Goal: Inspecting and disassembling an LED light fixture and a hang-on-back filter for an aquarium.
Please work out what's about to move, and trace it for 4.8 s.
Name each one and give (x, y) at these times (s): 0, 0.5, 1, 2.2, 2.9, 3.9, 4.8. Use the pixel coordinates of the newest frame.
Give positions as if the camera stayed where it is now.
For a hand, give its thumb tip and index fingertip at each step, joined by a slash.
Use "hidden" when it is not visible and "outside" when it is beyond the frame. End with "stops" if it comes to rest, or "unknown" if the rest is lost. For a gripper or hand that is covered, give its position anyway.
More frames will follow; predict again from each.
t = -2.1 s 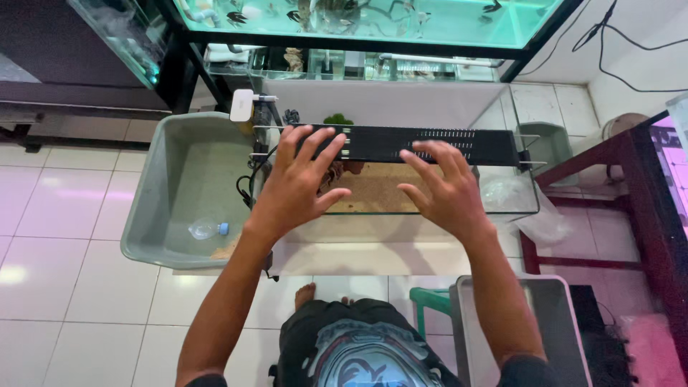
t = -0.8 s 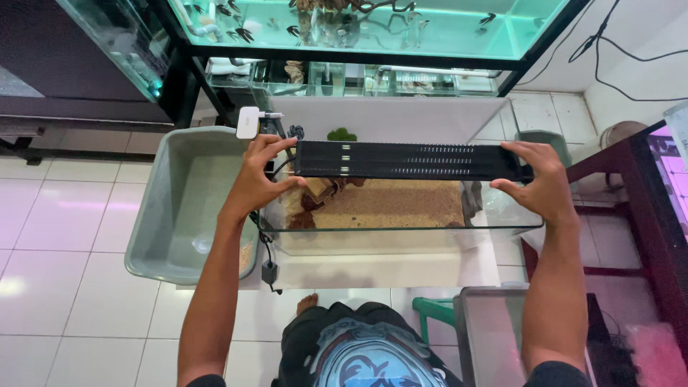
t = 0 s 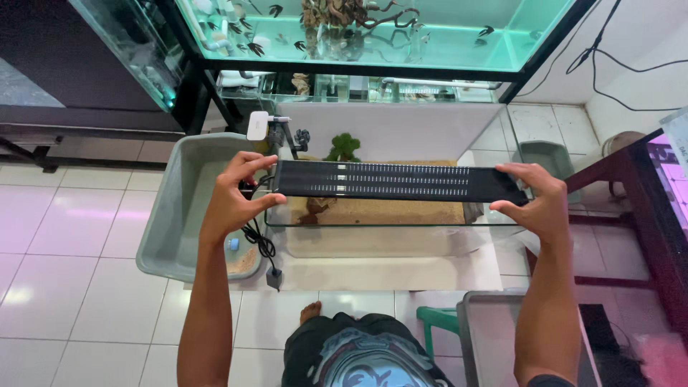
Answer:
black LED aquarium light bar with cord: (398, 181) (378, 209) (363, 241) (335, 321) (332, 314) (353, 274) (372, 281)
wire mounting bracket with black clip: hidden hidden hidden (396, 385) (381, 380) (365, 383) outside
wire mounting bracket with black clip: hidden hidden hidden (220, 306) (218, 275) (259, 221) hidden
left hand: (285, 197)/(277, 158) (262, 224)/(259, 195) (235, 246)/(241, 222) (253, 309)/(243, 270) (294, 307)/(248, 267) (321, 347)/(312, 267) (360, 349)/(366, 327)
right hand: (486, 203)/(500, 168) (477, 214)/(477, 192) (463, 239)/(458, 223) (412, 352)/(407, 326) (385, 345)/(389, 318) (365, 313)/(370, 308) (360, 316)/(356, 310)

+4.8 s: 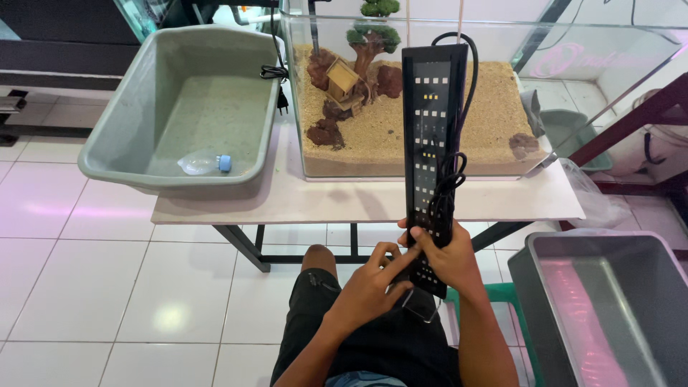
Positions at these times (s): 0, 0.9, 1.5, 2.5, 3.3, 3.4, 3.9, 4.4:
black LED aquarium light bar with cord: (432, 167) (395, 202) (379, 227) (344, 237) (285, 230) (284, 234) (269, 235) (287, 241)
wire mounting bracket with black clip: (420, 306) (432, 335) (434, 347) (458, 331) (440, 224) (438, 230) (478, 224) (454, 196)
wire mounting bracket with black clip: hidden (313, 65) (309, 86) (208, 141) (87, 212) (88, 216) (80, 224) (114, 210)
left hand: (409, 284)/(421, 245) (355, 223)/(350, 230) (357, 223)/(376, 194) (323, 247)/(347, 216) (235, 240)/(232, 205) (233, 242)/(230, 208) (216, 245)/(216, 213) (240, 246)/(242, 215)
right hand: (412, 227)/(403, 224) (402, 252)/(408, 262) (393, 270)/(398, 285) (390, 282)/(371, 257) (432, 276)/(436, 209) (411, 266)/(433, 212) (460, 247)/(471, 203) (437, 212)/(454, 184)

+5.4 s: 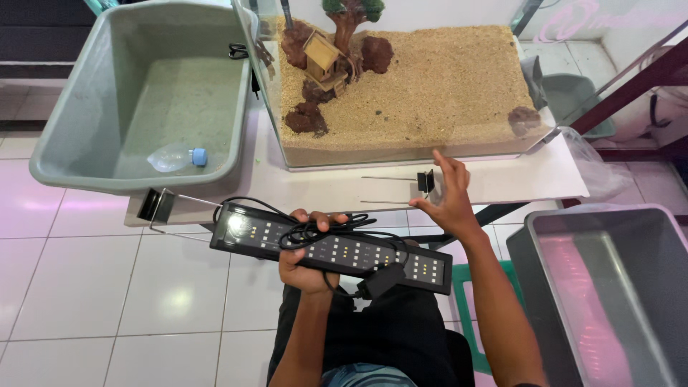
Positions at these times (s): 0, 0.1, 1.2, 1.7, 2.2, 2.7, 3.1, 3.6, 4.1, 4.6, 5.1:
black LED aquarium light bar with cord: (331, 248) (333, 246) (350, 248) (362, 281) (365, 287) (360, 292) (361, 291) (352, 293) (339, 302) (334, 310) (338, 309)
wire mounting bracket with black clip: (157, 205) (163, 200) (363, 96) (438, 166) (446, 180) (431, 185) (433, 174) (455, 148) (471, 141) (374, 166) (379, 163)
left hand: (301, 257)/(301, 220) (307, 254)/(307, 218) (347, 232)/(385, 216) (366, 272)/(400, 285) (371, 283)/(402, 295) (363, 289)/(392, 302) (364, 285)/(393, 298) (356, 288)/(384, 302) (342, 301)/(372, 315) (338, 310)/(368, 321) (343, 309)/(372, 319)
right hand: (408, 204)/(436, 154) (415, 202)/(434, 164) (386, 211)/(397, 170) (414, 173)/(404, 146) (414, 171)/(402, 176) (403, 176)/(408, 162) (409, 162)/(408, 160) (430, 134)/(431, 133) (446, 139)/(456, 132) (357, 168)/(373, 158) (364, 178)/(374, 155)

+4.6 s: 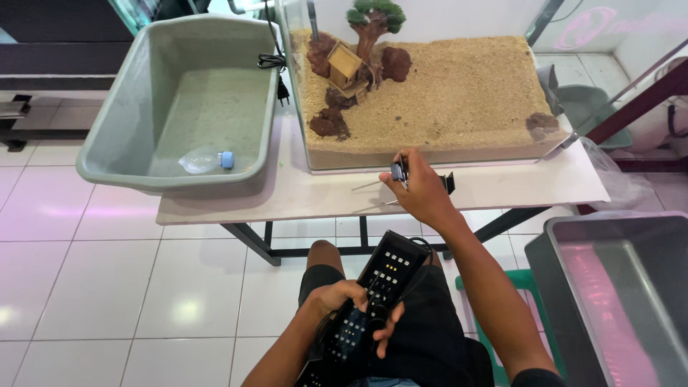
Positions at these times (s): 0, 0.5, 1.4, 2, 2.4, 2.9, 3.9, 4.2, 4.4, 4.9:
black LED aquarium light bar with cord: (361, 312) (365, 311) (359, 302) (370, 238) (374, 237) (374, 242) (403, 223) (409, 219) (399, 218) (384, 236)
wire mounting bracket with black clip: (399, 172) (403, 170) (412, 176) stops
left hand: (364, 312)/(394, 323) (369, 311)/(399, 322) (357, 303)/(377, 297) (372, 234)/(397, 212) (381, 233)/(391, 206) (375, 234)/(388, 211) (392, 293)/(414, 257) (381, 299)/(364, 287) (371, 240)/(365, 250) (388, 238)/(402, 212)
right hand: (382, 174)/(397, 165) (388, 184)/(397, 162) (399, 187)/(406, 161) (412, 292)/(405, 232) (371, 337)/(407, 246) (392, 307)/(407, 253) (423, 290)/(443, 248) (423, 286)/(450, 250) (418, 285)/(441, 251) (405, 294)/(422, 254)

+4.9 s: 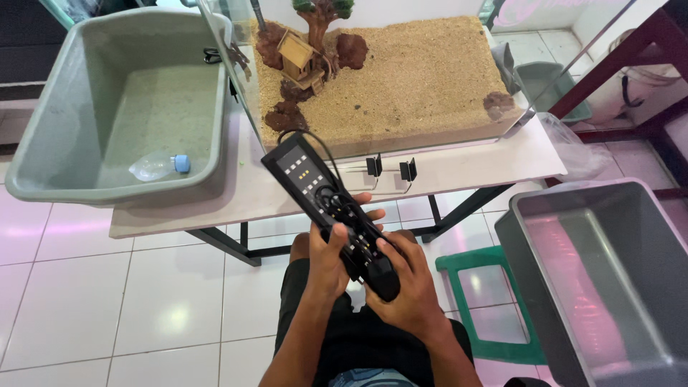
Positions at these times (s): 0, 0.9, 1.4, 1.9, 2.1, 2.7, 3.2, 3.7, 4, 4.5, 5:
black LED aquarium light bar with cord: (342, 226) (371, 217) (487, 227) (603, 278) (629, 311) (637, 373) (615, 361) (606, 358) (603, 356) (642, 365) (638, 340)
left hand: (340, 228)/(357, 200) (385, 202)/(386, 180) (521, 203)/(521, 200) (655, 249)/(636, 235) outside/(656, 249) (655, 339)/(660, 326) (616, 329)/(614, 318) (632, 350)/(626, 333) (626, 347)/(617, 328) (676, 341)/(680, 332) (601, 258)/(615, 256)
right hand: (370, 281)/(381, 241) (383, 298)/(410, 231) (465, 291)/(516, 249) (564, 305)/(635, 299) (610, 324)/(677, 329) (656, 367)/outside (650, 353)/(676, 382) (625, 345)/(648, 373) (623, 343)/(659, 376) (637, 356)/(683, 353) (583, 285)/(614, 273)

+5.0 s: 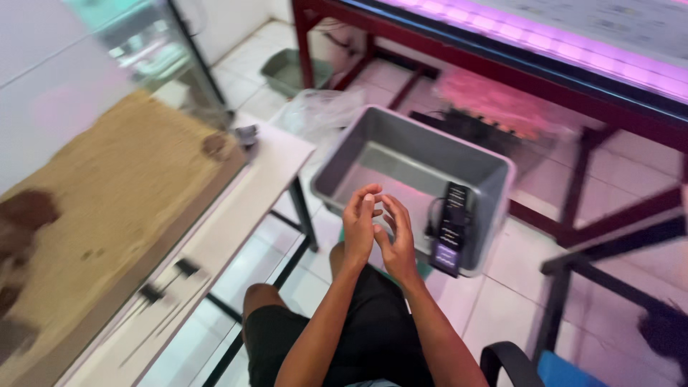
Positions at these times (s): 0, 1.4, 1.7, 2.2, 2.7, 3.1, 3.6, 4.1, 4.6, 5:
wire mounting bracket with black clip: (187, 269) (196, 256) (192, 257) (184, 269) (179, 272) (168, 292) (164, 312) (171, 310) (179, 305) (185, 295)
wire mounting bracket with black clip: (151, 293) (151, 293) (155, 284) (167, 285) (144, 304) (133, 332) (144, 339) (127, 356) (140, 343) (128, 347)
left hand: (369, 197)/(377, 187) (181, 299)/(129, 285) (184, 292)/(142, 274) (191, 292)/(156, 271) (176, 309)/(143, 284) (191, 347)/(133, 309) (193, 356)/(129, 304) (180, 367)/(134, 320) (198, 357)/(147, 319) (144, 354)/(137, 303)
right hand: (375, 225)/(384, 198) (198, 272)/(198, 233) (195, 269)/(188, 240) (189, 280)/(180, 254) (181, 279)/(179, 254) (164, 299)/(161, 270) (155, 348)/(143, 292) (168, 354)/(160, 280) (178, 342)/(165, 279) (178, 329)/(171, 273)

